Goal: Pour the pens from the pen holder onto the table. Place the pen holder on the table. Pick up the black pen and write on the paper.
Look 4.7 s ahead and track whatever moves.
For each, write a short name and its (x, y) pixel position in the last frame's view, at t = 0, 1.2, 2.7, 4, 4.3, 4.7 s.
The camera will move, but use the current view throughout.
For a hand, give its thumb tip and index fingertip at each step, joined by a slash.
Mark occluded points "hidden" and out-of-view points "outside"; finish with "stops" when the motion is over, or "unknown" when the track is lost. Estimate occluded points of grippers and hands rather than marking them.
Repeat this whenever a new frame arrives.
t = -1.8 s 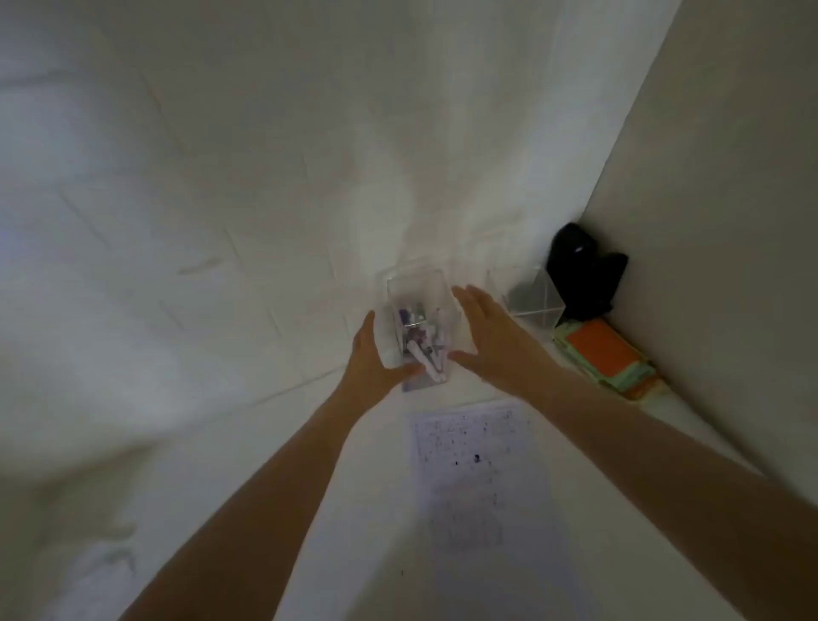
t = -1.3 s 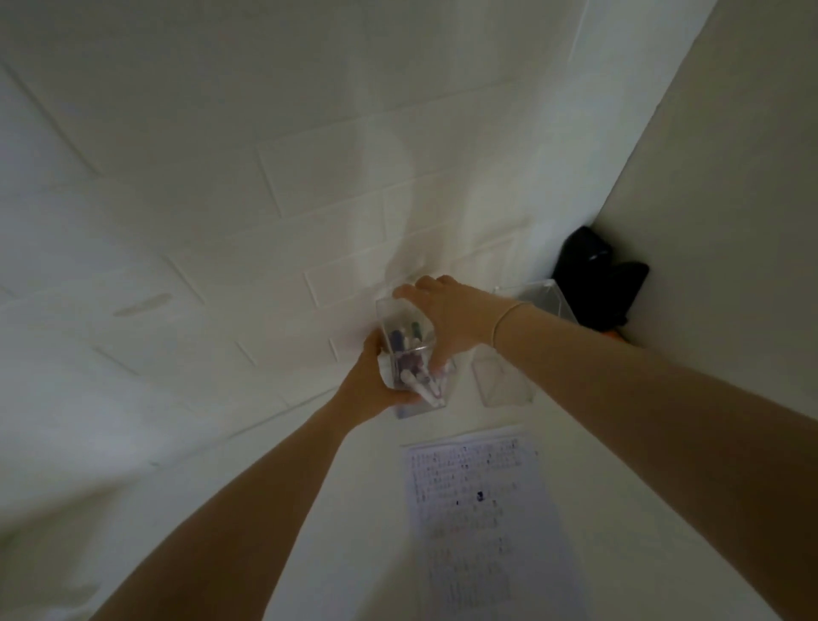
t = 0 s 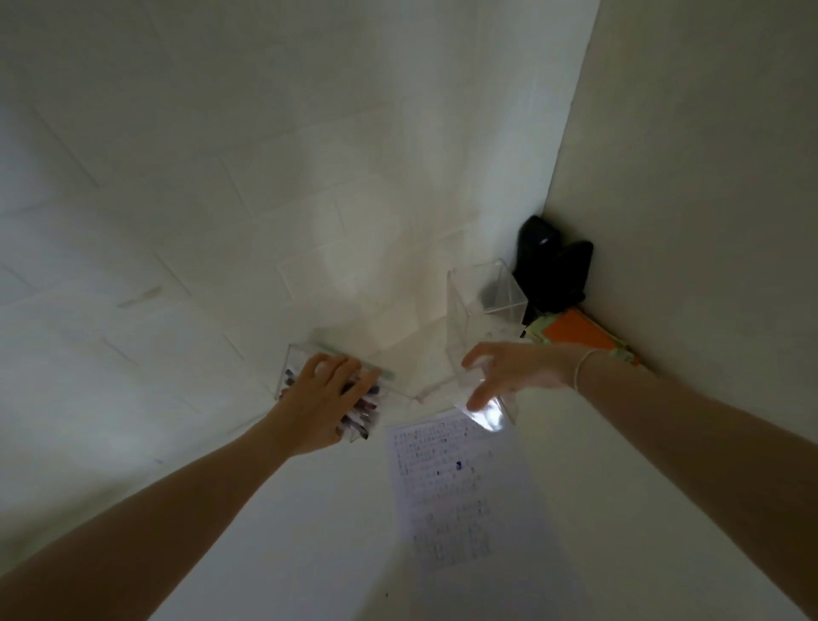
clear plastic pen holder with lid: (335, 388) (377, 363) (393, 312) (391, 332) stops
bunch of mostly white pens: (343, 397) (443, 454) stops
left hand: (329, 440)/(365, 377) (352, 400)/(414, 362) (400, 363)/(352, 301) (390, 367)/(364, 346) (380, 418)/(375, 422) (430, 442)/(436, 441)
right hand: (470, 411)/(458, 370) (495, 445)/(483, 379) (392, 321)/(407, 293) (424, 346)/(406, 327) (440, 376)/(433, 361) (443, 424)/(431, 448)

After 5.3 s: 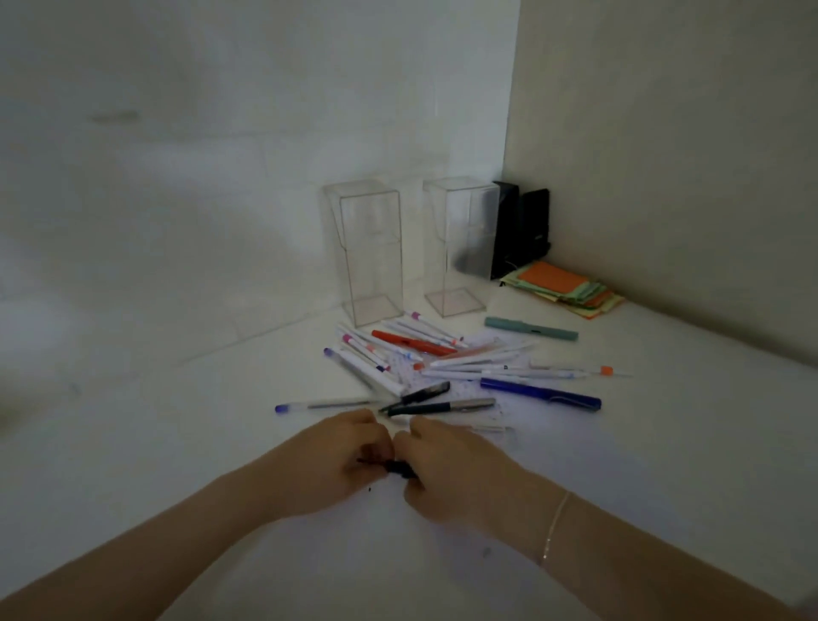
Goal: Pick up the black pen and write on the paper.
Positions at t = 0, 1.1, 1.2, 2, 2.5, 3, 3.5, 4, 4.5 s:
black pen with clear barrel: (399, 469) (484, 338) (485, 345) (525, 357) (540, 364) (518, 345) (480, 392) stops
bunch of mostly white pens: (435, 361) (435, 361) (435, 361) (423, 345) stops
left hand: (388, 465)/(393, 458) (471, 355)/(476, 342) (481, 362)/(487, 360) (454, 366)/(469, 358) (475, 442)/(475, 375) (436, 463)/(466, 370) (428, 472)/(468, 390) (420, 480)/(460, 394) (419, 478)/(461, 388)
right hand: (404, 470)/(394, 444) (439, 331)/(434, 363) (442, 338)/(437, 374) (505, 346)/(494, 342) (508, 341)/(488, 349) (485, 332)/(472, 336) (437, 393)/(445, 421) (435, 400)/(454, 426) (435, 401)/(451, 427)

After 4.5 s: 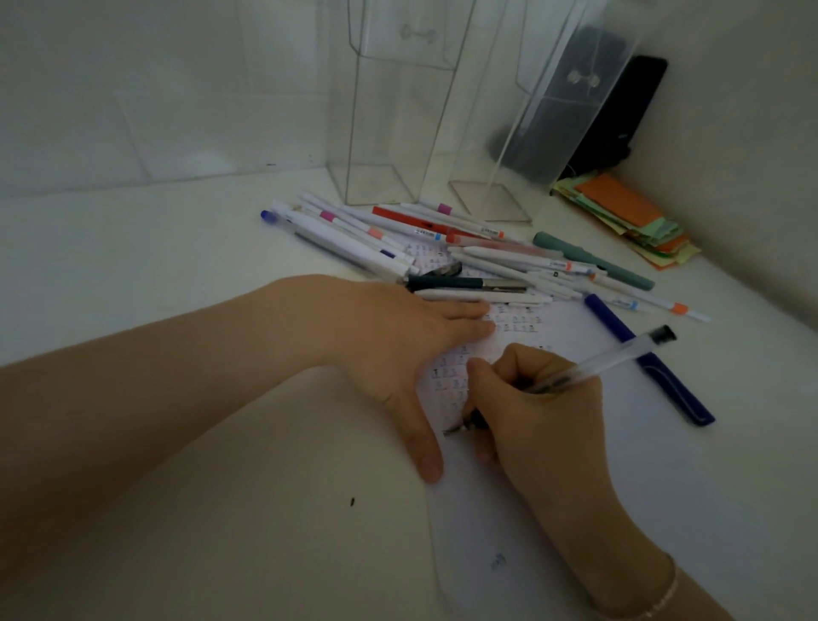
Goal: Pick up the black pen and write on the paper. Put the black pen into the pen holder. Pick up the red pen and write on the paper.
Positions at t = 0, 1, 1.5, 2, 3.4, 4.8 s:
clear plastic pen holder with lid: (397, 92) (397, 92) (397, 92) (397, 92) (393, 97) (411, 114)
black pen with clear barrel: (560, 382) (599, 352) (566, 354) (560, 340) outside (397, 151)
left hand: (423, 468)/(496, 337) (466, 340)/(500, 314) (503, 354)/(520, 316) (500, 301)/(488, 332) outside (438, 219)/(432, 219)
right hand: (472, 360)/(491, 408) (545, 309)/(540, 313) (492, 310)/(498, 336) (531, 298)/(504, 321) outside (499, 160)/(493, 179)

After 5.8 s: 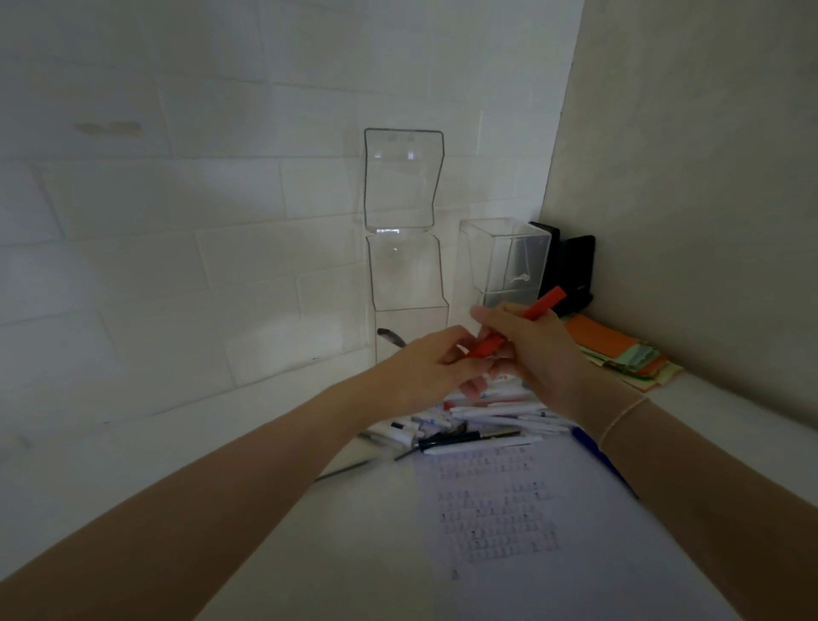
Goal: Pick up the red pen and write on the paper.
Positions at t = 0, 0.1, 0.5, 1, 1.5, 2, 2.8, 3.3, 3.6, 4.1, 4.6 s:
red pen: (511, 325) (510, 327) (522, 320) (531, 478) (532, 507) (543, 507) (538, 509) (546, 514) (528, 500) (477, 494) (536, 461)
left hand: (493, 360)/(487, 358) (490, 355)/(482, 373) (452, 339)/(430, 373) (438, 491)/(413, 506) (446, 495)/(419, 499) (447, 498)/(417, 504) (448, 499)/(412, 507) (447, 495)/(424, 494) (449, 499)/(430, 493) (454, 500)/(442, 498) (512, 473)/(517, 485)
right hand: (470, 313)/(483, 336) (465, 318)/(485, 339) (491, 292)/(478, 322) (470, 466)/(474, 492) (458, 499)/(461, 525) (476, 510)/(491, 536) (472, 517)/(483, 539) (484, 476)/(482, 486) (486, 474)/(485, 484) (498, 464)/(472, 483) (508, 445)/(502, 458)

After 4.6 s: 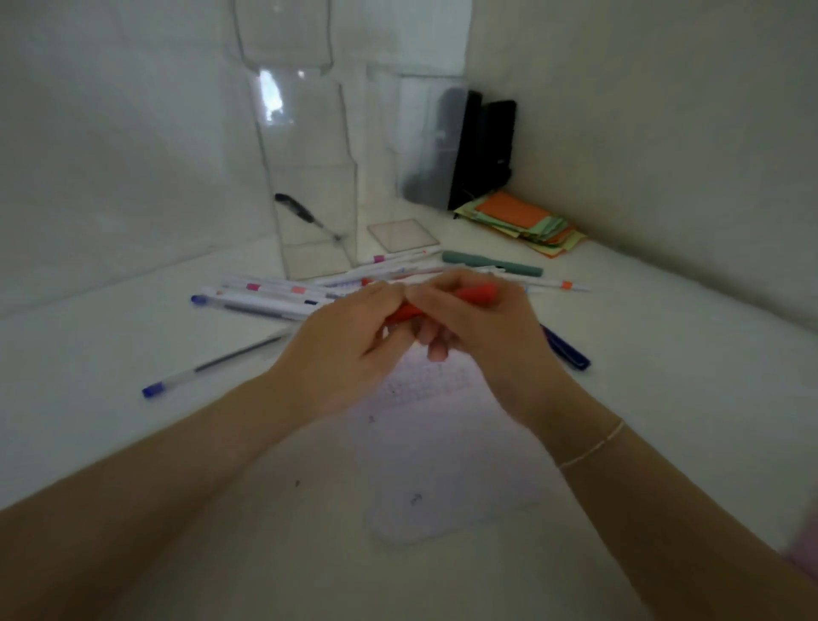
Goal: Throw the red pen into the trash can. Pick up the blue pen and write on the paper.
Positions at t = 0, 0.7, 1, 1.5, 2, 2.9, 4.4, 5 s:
red pen: (441, 302) outside outside hidden hidden hidden hidden hidden
blue pen: (565, 348) (565, 348) (565, 348) (565, 348) (513, 303) (545, 277) (461, 333) (446, 345)
left hand: (418, 316)/(424, 329) outside outside (709, 349)/(734, 356) (495, 330)/(496, 327) (515, 288)/(520, 318) (386, 340)/(370, 338) (384, 338)/(373, 328)
right hand: (413, 288)/(409, 304) outside outside outside/(801, 300) (528, 314)/(523, 303) (488, 272)/(477, 287) (389, 333)/(414, 360) (388, 365)/(402, 384)

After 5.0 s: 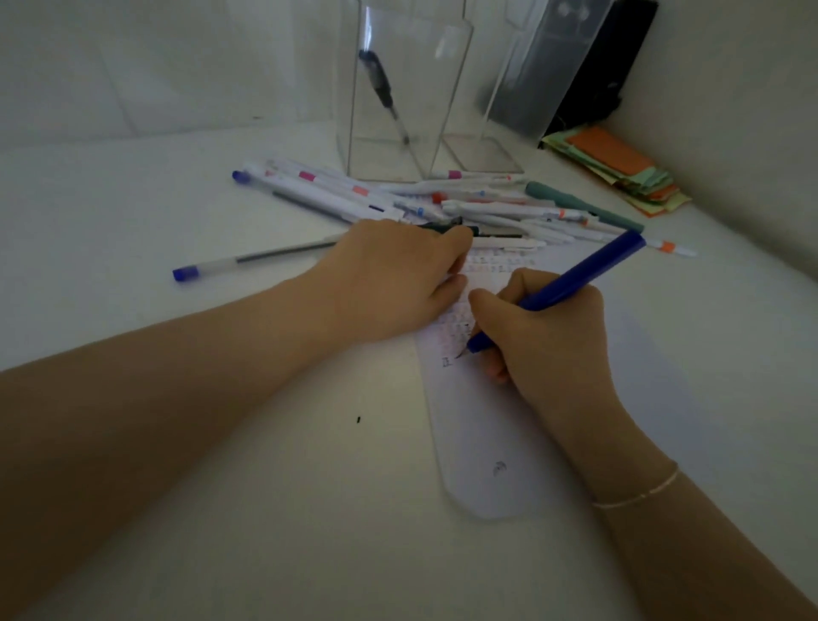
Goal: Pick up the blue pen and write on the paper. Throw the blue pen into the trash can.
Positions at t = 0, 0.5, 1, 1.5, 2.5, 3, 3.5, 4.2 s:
blue pen: (553, 292) (553, 290) (557, 290) (568, 296) (548, 291) (499, 292) outside outside
left hand: (470, 268)/(454, 254) (470, 268)/(454, 254) (469, 271)/(464, 241) (471, 294)/(495, 227) (492, 287)/(500, 254) (478, 296)/(499, 236) (682, 349)/(686, 294) outside
right hand: (474, 302)/(486, 328) (475, 303)/(482, 327) (481, 292)/(494, 320) (532, 252)/(528, 262) (547, 234)/(532, 267) (514, 253)/(495, 284) outside outside

